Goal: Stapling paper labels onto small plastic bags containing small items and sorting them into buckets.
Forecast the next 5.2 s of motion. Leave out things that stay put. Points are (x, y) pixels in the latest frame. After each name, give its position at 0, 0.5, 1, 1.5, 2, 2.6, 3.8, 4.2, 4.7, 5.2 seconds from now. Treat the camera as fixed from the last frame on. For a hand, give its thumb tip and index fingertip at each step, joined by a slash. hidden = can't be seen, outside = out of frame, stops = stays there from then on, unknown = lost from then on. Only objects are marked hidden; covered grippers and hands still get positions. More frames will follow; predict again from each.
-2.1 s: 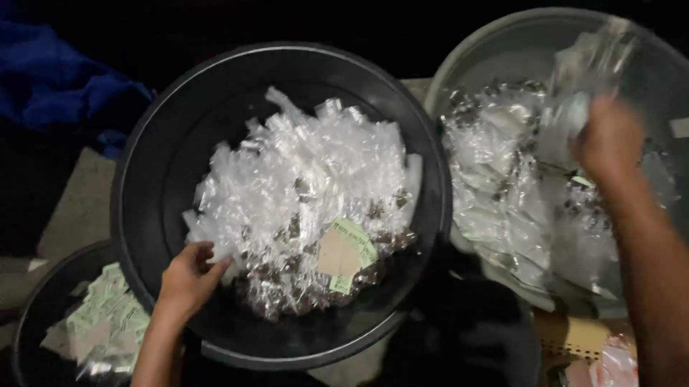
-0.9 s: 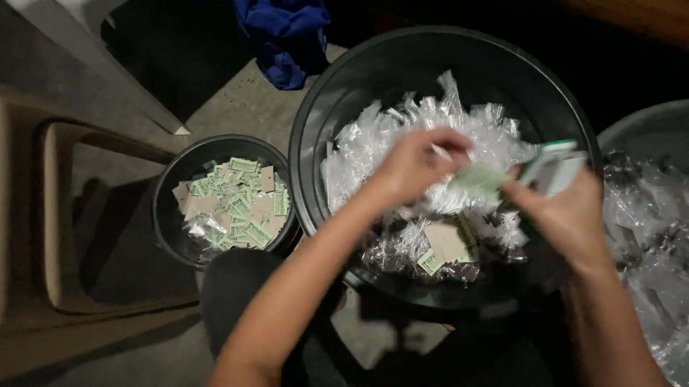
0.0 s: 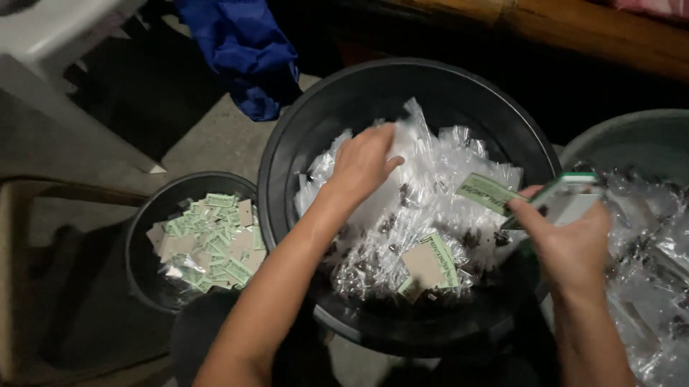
green and white stapler: (565, 199) (499, 204) (541, 221) (553, 202) (496, 181) (561, 186) (591, 204) (644, 218) (624, 208) (565, 179)
green paper label: (490, 193) (476, 197) (441, 212) (461, 223) (441, 221) (486, 175) (503, 193) (537, 200) (528, 192) (469, 173)
small clear bag of dark bits: (393, 161) (452, 170) (451, 225) (433, 262) (440, 243) (458, 216) (487, 210) (520, 214) (524, 206) (476, 195)
small clear bag of dark bits: hidden hidden hidden hidden hidden hidden hidden (407, 149) (442, 129) (465, 202)
left hand: (400, 161)/(385, 150) (441, 209)/(425, 176) (458, 226)/(457, 214) (442, 243)/(453, 227) (439, 239)/(440, 220) (487, 195)/(477, 178) (371, 167)/(365, 174) (411, 128)/(408, 130) (440, 120)/(434, 121) (468, 233)/(458, 211)
right hand: (513, 205)/(529, 197) (446, 200)/(474, 195) (471, 225)/(503, 209) (578, 185)/(559, 181) (472, 169)/(469, 184) (506, 187)/(532, 168) (538, 194)/(556, 194) (582, 203)/(605, 204) (563, 200)/(575, 199) (501, 189)/(528, 180)

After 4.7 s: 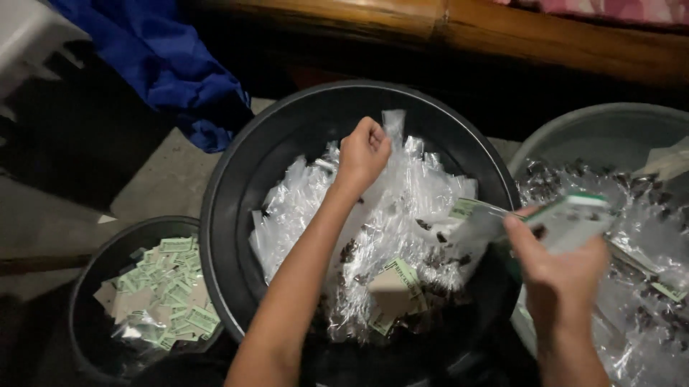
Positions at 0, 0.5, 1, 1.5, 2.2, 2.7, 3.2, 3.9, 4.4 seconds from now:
green and white stapler: (565, 224) (502, 205) (556, 252) (487, 208) (559, 198) (601, 213) (633, 233) (648, 236) (520, 269)
green paper label: (476, 211) (411, 207) (445, 257) (472, 223) (499, 187) (534, 186) (564, 188) (575, 194) (458, 258)
small clear bag of dark bits: (472, 229) (419, 228) hidden hidden hidden hidden hidden hidden hidden
small clear bag of dark bits: (388, 151) (401, 246) (424, 282) (420, 289) (462, 194) (485, 199) (505, 201) (526, 198) (432, 280)
small clear bag of dark bits: hidden hidden hidden hidden hidden hidden hidden (409, 221) (449, 199)
left hand: (384, 142)/(378, 143) (408, 280)/(395, 257) (450, 332)/(443, 289) (433, 277)/(425, 267) (447, 198)/(441, 168) (367, 246)/(370, 233) (361, 222)/(370, 219) (419, 214)/(411, 210) (459, 206)/(452, 177)
right hand: (508, 220)/(519, 217) (442, 220)/(467, 208) (472, 253)/(504, 234) (460, 200)/(453, 220) (495, 199)/(528, 185) (538, 210)/(596, 207) (563, 212)/(619, 218) (577, 216)/(609, 214) (454, 273)/(473, 263)

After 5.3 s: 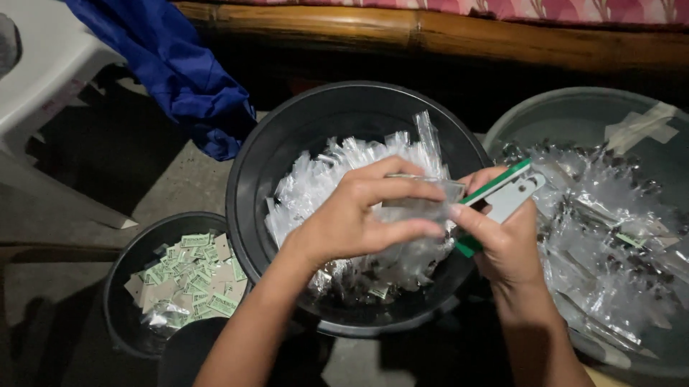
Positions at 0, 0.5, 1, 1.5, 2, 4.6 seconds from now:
green and white stapler: (504, 197) (462, 153) (452, 159) (510, 168) (436, 216) (580, 252)
green paper label: (431, 188) (414, 194) (400, 199) (390, 202) (397, 198) hidden
small clear bag of dark bits: (418, 220) (417, 228) (412, 232) (389, 231) (398, 211) hidden
left hand: (436, 237)/(443, 196) (428, 212)/(426, 193) (422, 220)/(419, 211) (385, 215)/(375, 204) (409, 234)/(376, 182) (379, 262)/(371, 243)
right hand: (452, 210)/(471, 192) (439, 144)/(445, 168) (426, 152)/(432, 177) (466, 160)/(479, 175) (413, 223)/(422, 213) (562, 260)/(574, 244)

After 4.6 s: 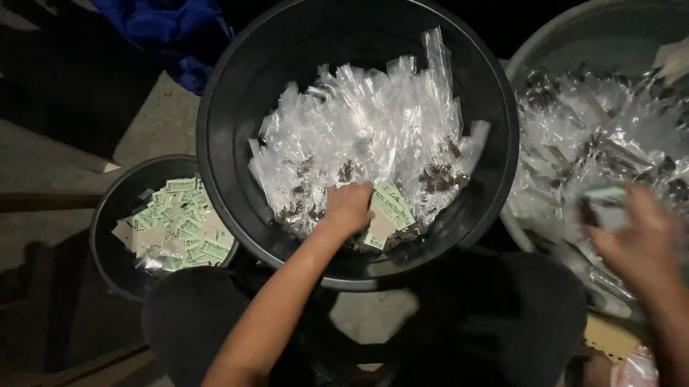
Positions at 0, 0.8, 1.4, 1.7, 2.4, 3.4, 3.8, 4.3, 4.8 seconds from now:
green and white stapler: (605, 207) (488, 122) (573, 106) (554, 112) (535, 116) (488, 93) (539, 100) (593, 102) (517, 120)
green paper label: (390, 202) (429, 149) (497, 121) (476, 127) (429, 117) (427, 156) (458, 113) (502, 98) (451, 127)
small clear bag of dark bits: hidden hidden hidden (410, 84) (428, 142) (431, 185) (445, 154) (483, 134) (447, 149)
left hand: (378, 215)/(369, 195) (443, 127)/(435, 109) (398, 156)/(406, 157) (402, 113)/(398, 113) (424, 143)/(405, 89) (432, 167)/(431, 152) (449, 126)/(447, 116) (389, 155)/(381, 169) (392, 110)/(380, 111)
right hand: (582, 216)/(599, 198) (452, 152)/(469, 128) (530, 115)/(554, 102) (508, 130)/(527, 112) (465, 135)/(481, 117) (471, 75)/(465, 111) (484, 114)/(494, 102) (534, 100)/(562, 97) (468, 131)/(494, 116)

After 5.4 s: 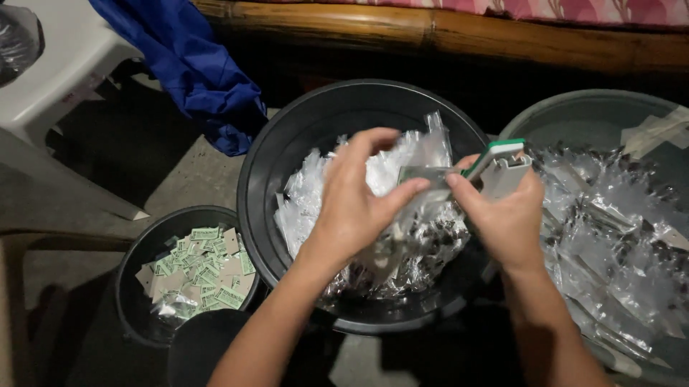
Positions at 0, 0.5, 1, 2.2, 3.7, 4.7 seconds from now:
green and white stapler: (501, 170) (506, 174) (458, 173) (584, 177) (520, 174) (463, 167)
green paper label: (426, 176) (429, 182) hidden (516, 159) (446, 178) hidden
small clear bag of dark bits: (420, 193) (423, 208) (432, 240) (491, 177) hidden hidden
small clear bag of dark bits: hidden hidden hidden (427, 146) (440, 206) (439, 240)
left hand: (425, 186)/(398, 146) (413, 194)/(415, 185) (430, 225)/(427, 217) (424, 150)/(412, 155) (437, 191)/(441, 175) (435, 219)/(429, 211)
right hand: (445, 182)/(463, 172) (458, 174)/(473, 170) (441, 164)/(445, 184) (536, 174)/(559, 168) (471, 174)/(487, 173) (443, 154)/(448, 176)

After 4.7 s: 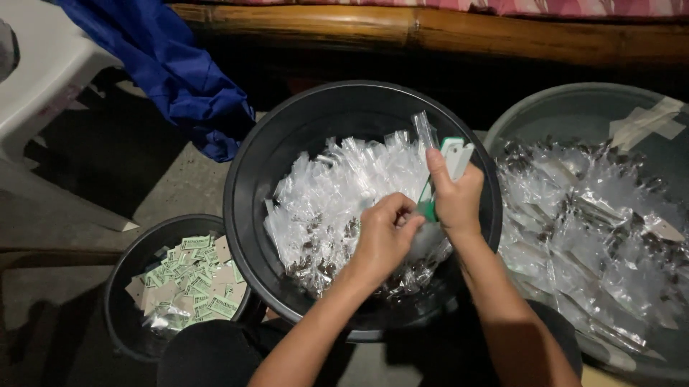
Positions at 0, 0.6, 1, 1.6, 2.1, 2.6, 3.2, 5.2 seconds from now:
green and white stapler: (449, 167) (449, 180) (458, 189) (466, 180) (461, 206) (435, 216) (447, 221) (608, 189)
green paper label: hidden (420, 212) (418, 211) (422, 215) (407, 201) (401, 201) (398, 216) hidden
small clear bag of dark bits: (427, 242) (425, 234) (420, 229) (422, 235) (402, 229) (401, 214) (385, 187) hidden
left hand: (422, 221)/(416, 213) (421, 227)/(416, 218) (413, 216)/(414, 205) (414, 228)/(409, 218) (395, 212)/(375, 202) (415, 235)/(389, 195) (391, 217)/(356, 134) (359, 260)/(359, 249)
right hand: (428, 154)/(435, 176) (428, 173)/(437, 185) (431, 178)/(430, 176) (463, 159)/(450, 179) (422, 213)/(432, 202) (408, 222)/(425, 211) (411, 223)/(421, 214) (558, 186)/(585, 183)

